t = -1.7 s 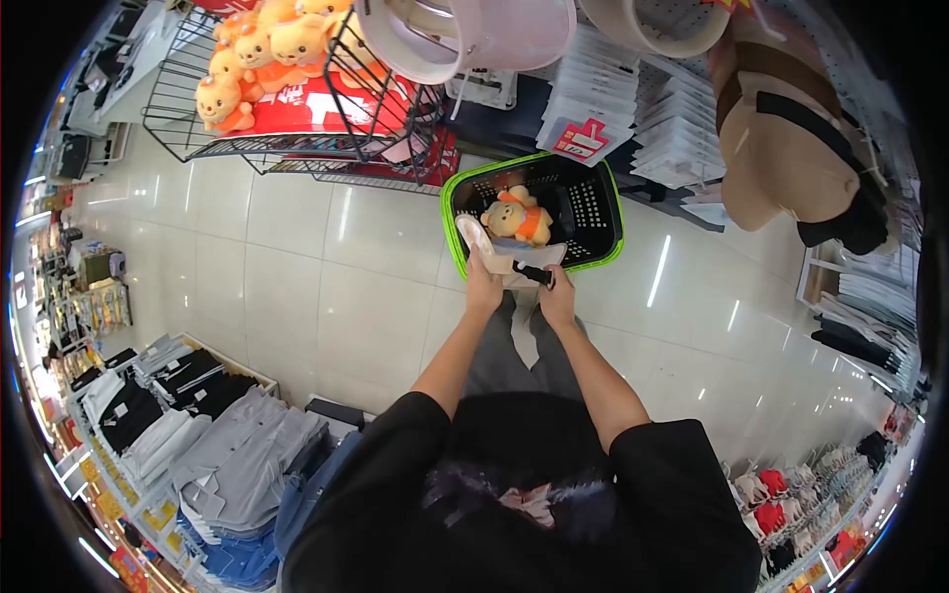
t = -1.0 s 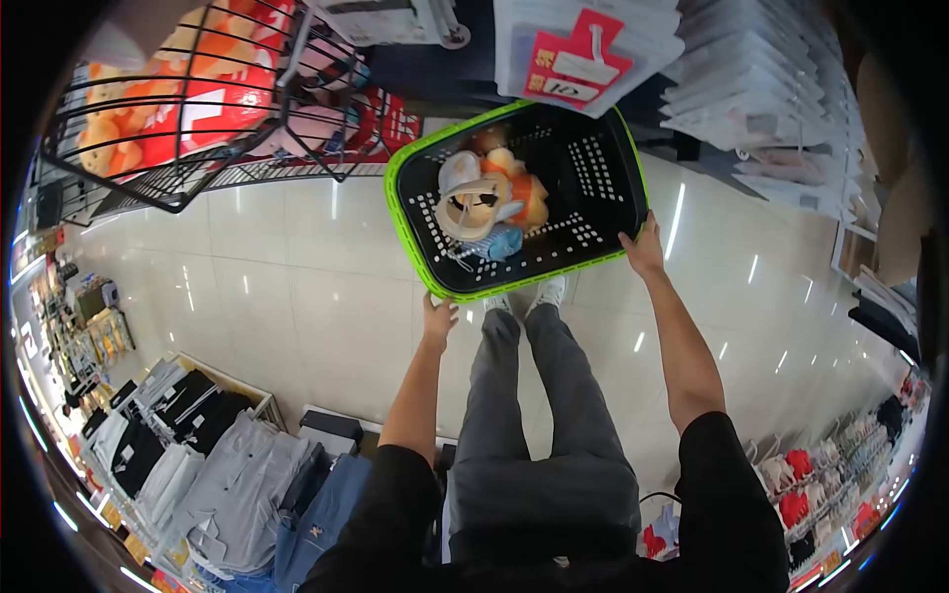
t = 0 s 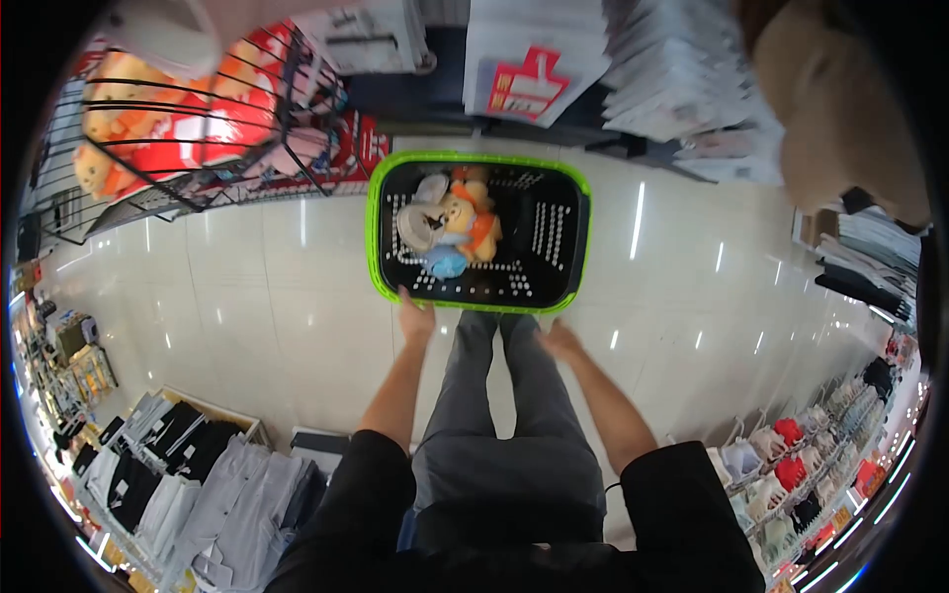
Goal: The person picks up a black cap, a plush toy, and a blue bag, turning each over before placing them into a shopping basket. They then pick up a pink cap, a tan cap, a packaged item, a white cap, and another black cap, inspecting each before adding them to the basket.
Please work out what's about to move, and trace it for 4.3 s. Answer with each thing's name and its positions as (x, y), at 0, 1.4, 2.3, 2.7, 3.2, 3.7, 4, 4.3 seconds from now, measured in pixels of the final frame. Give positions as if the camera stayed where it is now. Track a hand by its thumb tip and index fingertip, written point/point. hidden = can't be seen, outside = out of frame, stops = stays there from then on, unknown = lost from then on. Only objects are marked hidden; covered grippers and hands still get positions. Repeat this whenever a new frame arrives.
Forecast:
black shopping basket with green rim: (479, 231) (459, 225) stops
pink baseball cap: hidden hidden hidden hidden hidden hidden (920, 334) (874, 303)
left hand: (431, 305)/(405, 293) (673, 409)/(672, 370) unknown
right hand: (533, 330)/(554, 324) (733, 398)/(759, 377) (851, 315)/(842, 298) unknown

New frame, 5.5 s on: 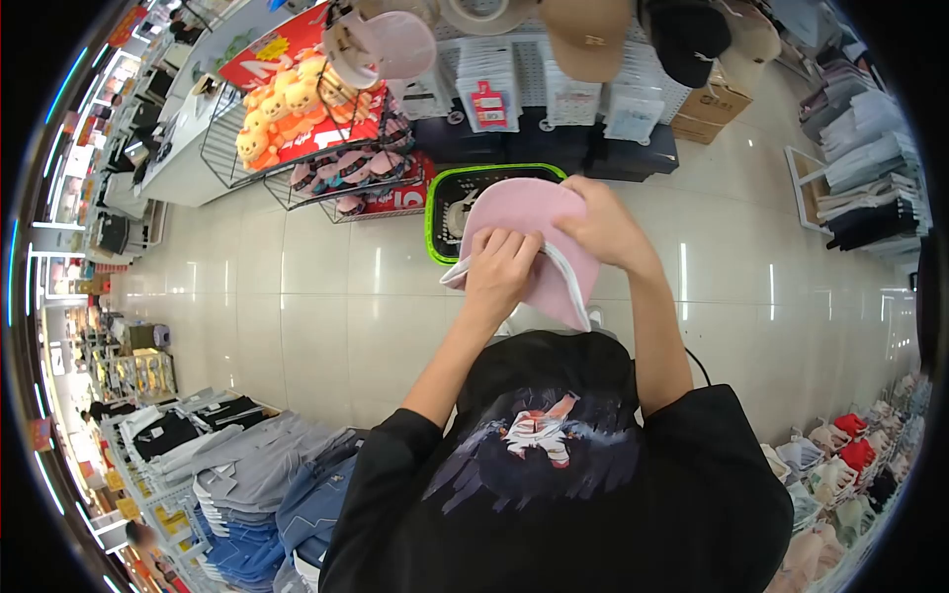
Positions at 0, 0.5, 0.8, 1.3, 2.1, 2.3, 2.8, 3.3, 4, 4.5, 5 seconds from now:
pink baseball cap: (534, 249) (439, 149) (438, 132) (443, 161) (521, 255) (539, 272) (548, 262) (557, 270) (508, 261) (523, 241) (519, 254)
left hand: (531, 254)/(539, 238) (388, 166)/(388, 151) (413, 255)/(412, 232) (409, 299)/(412, 276) (449, 275)/(424, 204) (470, 294)/(465, 245) (493, 275)/(506, 271) (522, 271)/(530, 264) (467, 261)/(471, 248) (476, 222)/(480, 211) (475, 235)/(478, 217)
right hand: (563, 220)/(562, 202) (396, 117)/(408, 87) (384, 89)/(398, 67) (364, 103)/(370, 77) (504, 221)/(510, 208) (539, 242)/(545, 235) (566, 264)/(580, 268) (590, 267)/(598, 273) (550, 246)/(554, 231) (540, 260)/(519, 229) (546, 249)/(540, 240)

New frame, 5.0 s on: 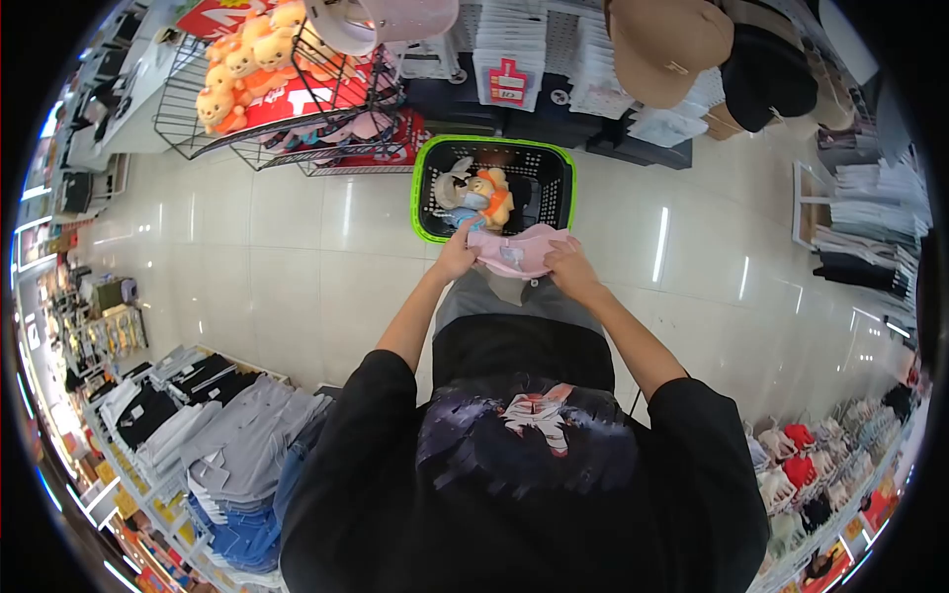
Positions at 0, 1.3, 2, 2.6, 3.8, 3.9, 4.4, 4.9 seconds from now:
pink baseball cap: (516, 251) (500, 250) (515, 221) stops
yellow and orange plush bear: (218, 110) (218, 110) (218, 110) (218, 110) (218, 110) (218, 110) (218, 110) (198, 101)
left hand: (479, 252)/(483, 229) (476, 239)/(476, 229) (473, 283)/(473, 284) (381, 286)/(382, 287) (280, 199)/(285, 195) (268, 195)/(273, 191) (194, 133)/(194, 127) (184, 129)/(184, 115)
right hand: (554, 275)/(548, 264) (525, 237)/(525, 229) (511, 286)/(516, 284) (417, 289)/(427, 283) (283, 202)/(293, 200) (274, 197)/(283, 194) (203, 136)/(209, 135) (193, 105)/(207, 89)

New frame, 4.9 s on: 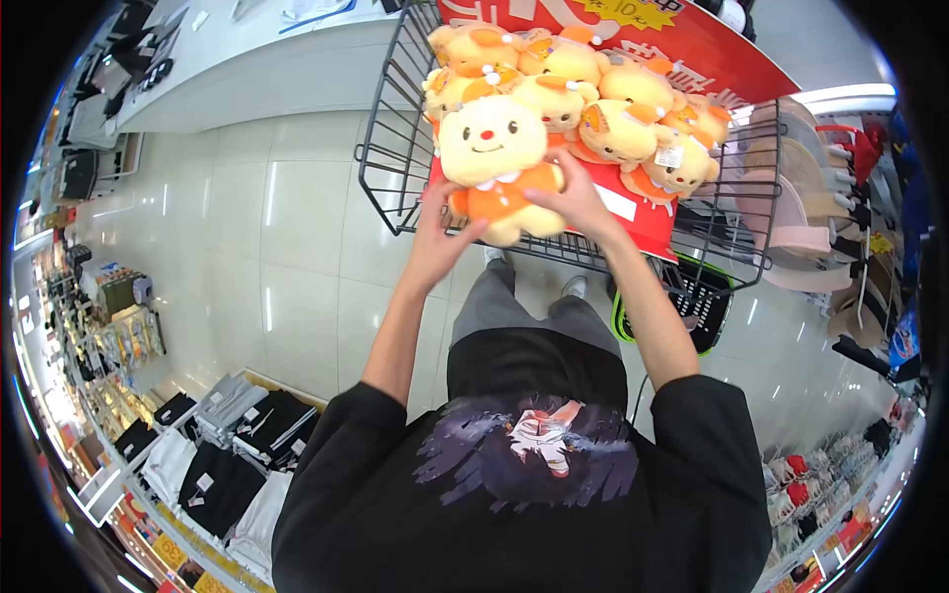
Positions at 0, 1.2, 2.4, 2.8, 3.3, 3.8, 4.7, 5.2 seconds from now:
yellow and orange plush bear: (500, 168) (648, 357) (676, 367) (656, 367) (661, 351) (688, 298) stops
left hand: (481, 224)/(458, 182) (659, 426)/(657, 413) (713, 407)/(707, 399) (697, 407)/(685, 396) (695, 378)/(684, 365) (699, 370)/(691, 365) (742, 388)/(738, 386) (781, 365)/(780, 365)
right hand: (524, 192)/(532, 158) (675, 431)/(673, 408) (721, 410)/(715, 396) (699, 395)/(692, 388) (702, 374)/(696, 372) (708, 384)/(709, 377) (765, 379)/(764, 380) (783, 368)/(780, 368)

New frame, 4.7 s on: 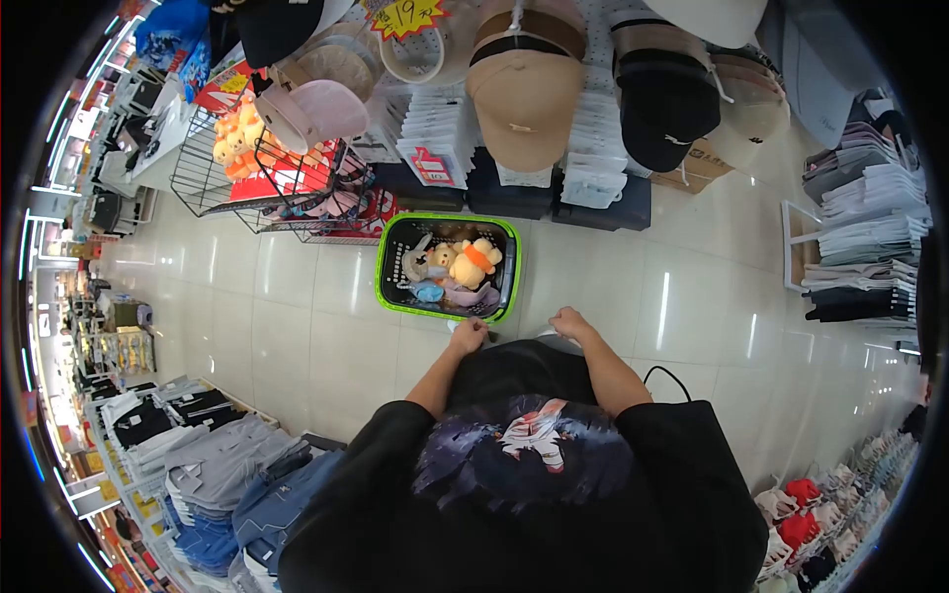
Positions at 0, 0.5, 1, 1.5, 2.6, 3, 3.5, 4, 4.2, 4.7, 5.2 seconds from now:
tan baseball cap with letter R: (525, 107) (525, 107) (519, 110) (495, 103) (423, 161) (396, 146) (434, 113) (416, 159) (432, 187) (432, 220) (414, 253)
left hand: (485, 328)/(485, 327) (502, 266)/(506, 268) (489, 60)/(488, 45) (474, 72)/(470, 62) (310, 197)/(306, 174) (363, 213)/(364, 184) (365, 285)/(359, 266) (323, 230)/(279, 181) (347, 269)/(313, 185) (340, 320)/(337, 196) (306, 292)/(314, 224)
right hand: (550, 319)/(555, 324) (570, 293)/(571, 297) (525, 44)/(541, 21) (492, 38)/(502, 15) (409, 138)/(445, 160) (373, 130)/(408, 152) (408, 51)/(438, 48) (396, 138)/(424, 167) (453, 148)/(467, 180) (462, 168)/(467, 192) (448, 206)/(440, 217)

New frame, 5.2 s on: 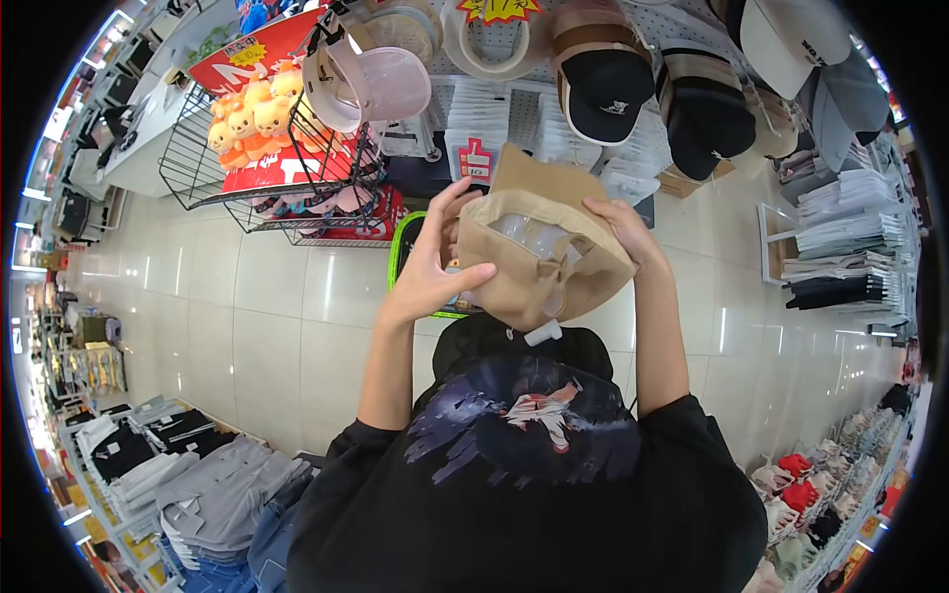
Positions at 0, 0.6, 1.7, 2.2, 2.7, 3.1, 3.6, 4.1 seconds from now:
tan baseball cap with letter R: (541, 240) (601, 344) (498, 439) (491, 349) (496, 304) (495, 289) (518, 283) (479, 271)
left hand: (488, 271)/(479, 191) (531, 320)/(546, 290) (452, 400)/(461, 378) (453, 327)/(464, 325) (468, 300)/(473, 294) (472, 295)/(468, 283) (491, 298)/(487, 286) (473, 287)/(458, 276)
right hand: (590, 195)/(570, 206) (626, 364)/(628, 332) (569, 374)/(539, 353) (525, 331)/(518, 335) (522, 286)/(510, 298) (520, 264)/(516, 279) (537, 252)/(535, 264) (498, 274)/(506, 278)

